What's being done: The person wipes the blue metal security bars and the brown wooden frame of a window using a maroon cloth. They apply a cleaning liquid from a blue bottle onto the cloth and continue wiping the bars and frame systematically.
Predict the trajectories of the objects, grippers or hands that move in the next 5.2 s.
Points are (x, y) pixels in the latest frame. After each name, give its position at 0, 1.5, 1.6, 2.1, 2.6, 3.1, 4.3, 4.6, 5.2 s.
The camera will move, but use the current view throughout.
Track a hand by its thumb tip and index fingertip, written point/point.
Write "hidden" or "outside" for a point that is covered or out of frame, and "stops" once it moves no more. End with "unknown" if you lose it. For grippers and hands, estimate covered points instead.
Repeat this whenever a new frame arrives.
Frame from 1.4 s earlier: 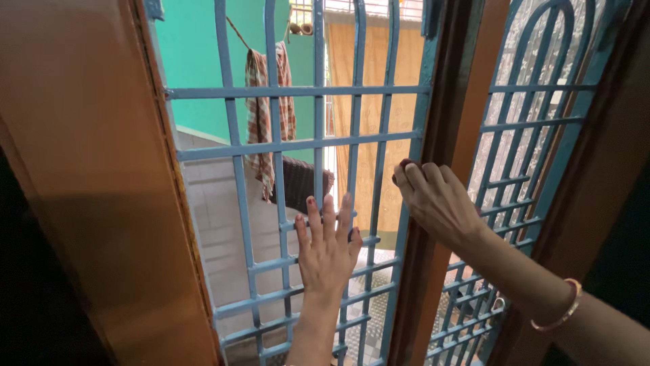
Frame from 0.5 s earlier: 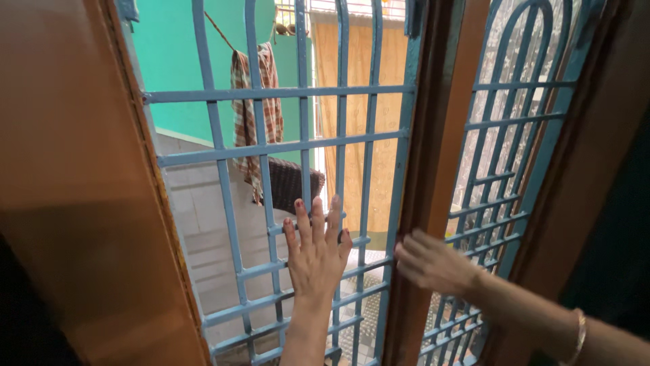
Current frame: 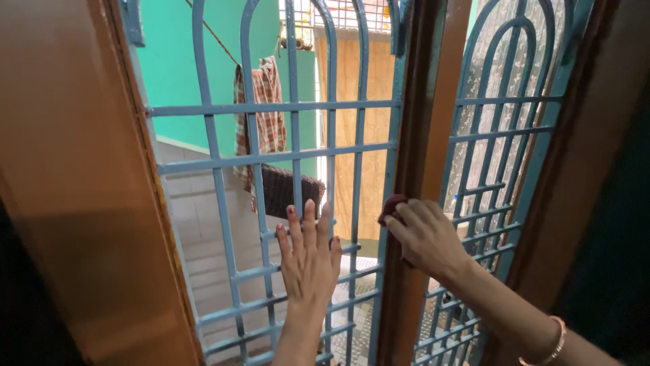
maroon cloth: (393, 209) (371, 64) outside outside outside (408, 25) (394, 195) (384, 184) (383, 209)
left hand: (336, 240)/(323, 205) (372, 97)/(349, 61) (383, 16)/outside outside outside (391, 47)/outside (392, 202)/(408, 184) (393, 195)/(397, 180) (386, 221)/(392, 205)
right hand: (393, 225)/(386, 214) (442, 101)/(458, 69) (432, 96)/(445, 66) (427, 110)/(435, 92) (428, 109)/(436, 90) (429, 110)/(437, 90) (436, 122)/(446, 90) (434, 125)/(447, 90) (428, 136)/(442, 104)

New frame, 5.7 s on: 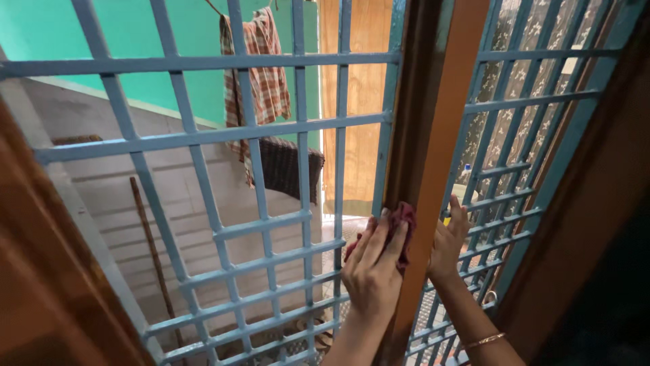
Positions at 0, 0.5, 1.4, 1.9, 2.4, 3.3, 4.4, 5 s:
maroon cloth: (394, 230) (385, 298) (379, 300) (386, 299) (382, 324) (373, 299) outside outside
left hand: (397, 246)/(401, 228) (391, 300)/(396, 281) (374, 272)/(368, 258) (371, 275)/(367, 264) (375, 330)/(376, 301) (371, 305)/(363, 284) outside outside
right hand: (417, 231)/(420, 209) (418, 229)/(422, 204) (419, 228)/(420, 213) (422, 227)/(422, 224) (418, 226)/(418, 220) (421, 227)/(421, 218) outside outside

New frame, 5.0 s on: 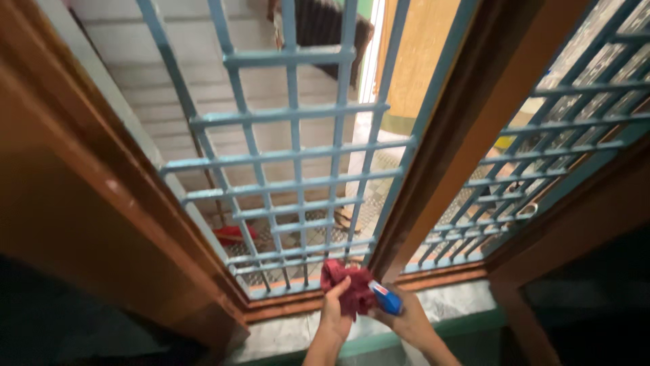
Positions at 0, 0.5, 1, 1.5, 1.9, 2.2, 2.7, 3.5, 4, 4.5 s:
maroon cloth: (348, 287) (337, 287) (332, 288) (331, 288) (334, 288) (341, 285) (358, 290) (356, 289) (355, 287) (349, 287)
spray bottle with blue nozzle: (392, 307) (372, 307) (368, 311) (369, 317) (377, 313) (384, 311) (442, 294) (441, 294) (398, 297) (397, 300)
left hand: (350, 279)/(351, 266) (337, 281)/(329, 262) (330, 280)/(326, 264) (329, 281)/(321, 266) (332, 282)/(321, 265) (339, 280)/(329, 263) (358, 281)/(350, 264) (357, 282)/(347, 266) (353, 280)/(349, 265) (346, 279)/(340, 264)
right hand: (371, 314)/(375, 299) (350, 318)/(368, 307) (348, 317)/(365, 315) (350, 316)/(359, 308) (358, 318)/(366, 306) (363, 318)/(373, 304) (437, 273)/(438, 269) (446, 275)/(448, 271) (376, 312)/(378, 292) (377, 310)/(388, 299)

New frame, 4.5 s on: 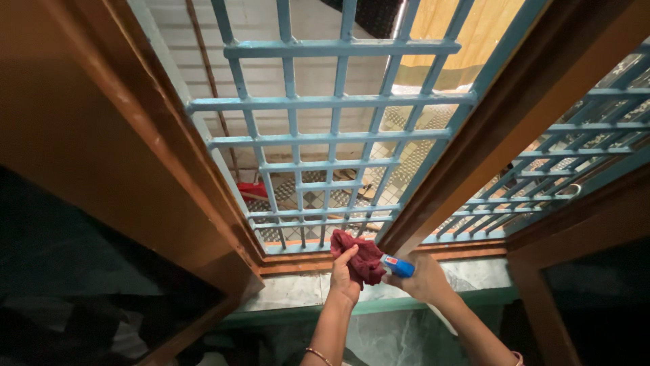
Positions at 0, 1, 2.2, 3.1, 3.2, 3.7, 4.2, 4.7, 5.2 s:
maroon cloth: (357, 256) (362, 256) (378, 261) outside (510, 33) (519, 24) (508, 51) (462, 79) (450, 77)
spray bottle with blue nozzle: (406, 272) (411, 273) (456, 273) hidden hidden hidden hidden hidden hidden
left hand: (355, 248)/(350, 233) (361, 246)/(363, 236) (371, 245)/(382, 243) (388, 14)/outside (389, 13)/outside (370, 11)/outside (367, 14)/outside (365, 14)/outside (363, 13)/outside
right hand: (385, 281)/(396, 271) (387, 282)/(399, 270) (470, 283)/(495, 262) outside (488, 76)/(479, 12) (499, 55)/(479, 5) (471, 71)/(460, 20) (472, 124)/(455, 77) (448, 114)/(449, 72)

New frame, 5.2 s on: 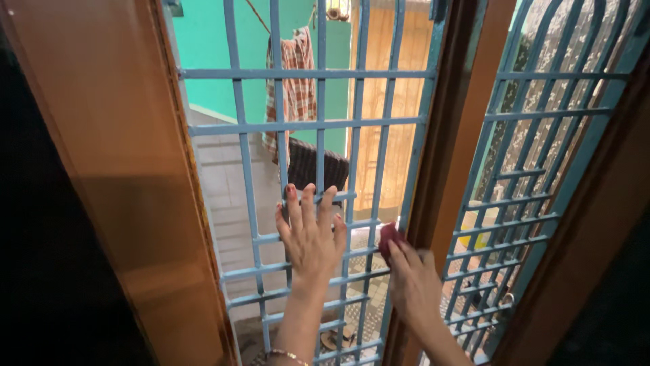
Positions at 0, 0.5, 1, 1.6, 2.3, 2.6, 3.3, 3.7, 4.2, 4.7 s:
maroon cloth: (391, 241) (381, 234) (382, 239) (334, 254) (285, 251) (328, 246) (224, 263) (253, 265) (309, 272) (314, 259)
left hand: (334, 216)/(329, 188) (309, 242)/(286, 215) (287, 258)/(264, 234) (289, 264)/(268, 239) (272, 277)/(245, 257) (272, 302)/(235, 285) (267, 307)/(244, 286) (262, 309)/(240, 290) (258, 314)/(239, 293) (257, 314)/(241, 292)
right hand: (397, 264)/(390, 238) (387, 244)/(381, 230) (373, 249)/(386, 230) (334, 269)/(329, 257) (297, 277)/(283, 262) (330, 268)/(319, 257) (227, 298)/(213, 269) (257, 299)/(246, 269) (308, 281)/(293, 275) (316, 276)/(304, 264)

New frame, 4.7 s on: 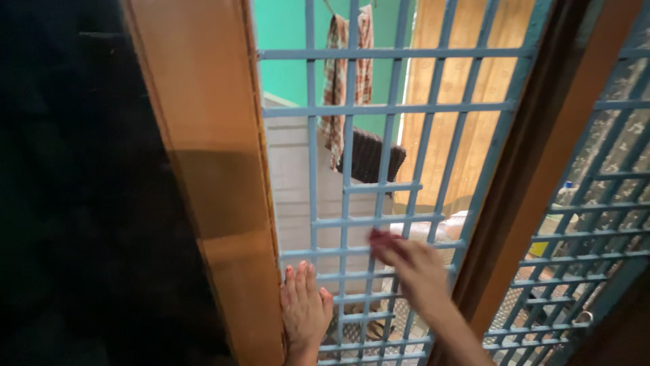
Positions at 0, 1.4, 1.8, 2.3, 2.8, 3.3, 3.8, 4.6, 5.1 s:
maroon cloth: (386, 244) (492, 231) (519, 161) (448, 269) (401, 270) (317, 265) (279, 273) (295, 276) (287, 277)
left hand: (321, 290)/(308, 267) (316, 291)/(307, 268) (316, 293)/(307, 269) (317, 293)/(307, 269) (320, 300)/(302, 277) (323, 315)/(300, 287) (319, 325)/(306, 300) (314, 329)/(309, 303) (311, 325)/(309, 301)
right hand: (386, 261)/(377, 248) (466, 235)/(447, 206) (502, 179)/(492, 150) (440, 280)/(452, 266) (405, 284)/(402, 269) (320, 292)/(309, 269) (283, 300)/(273, 270) (272, 285)/(268, 258) (274, 298)/(271, 268)

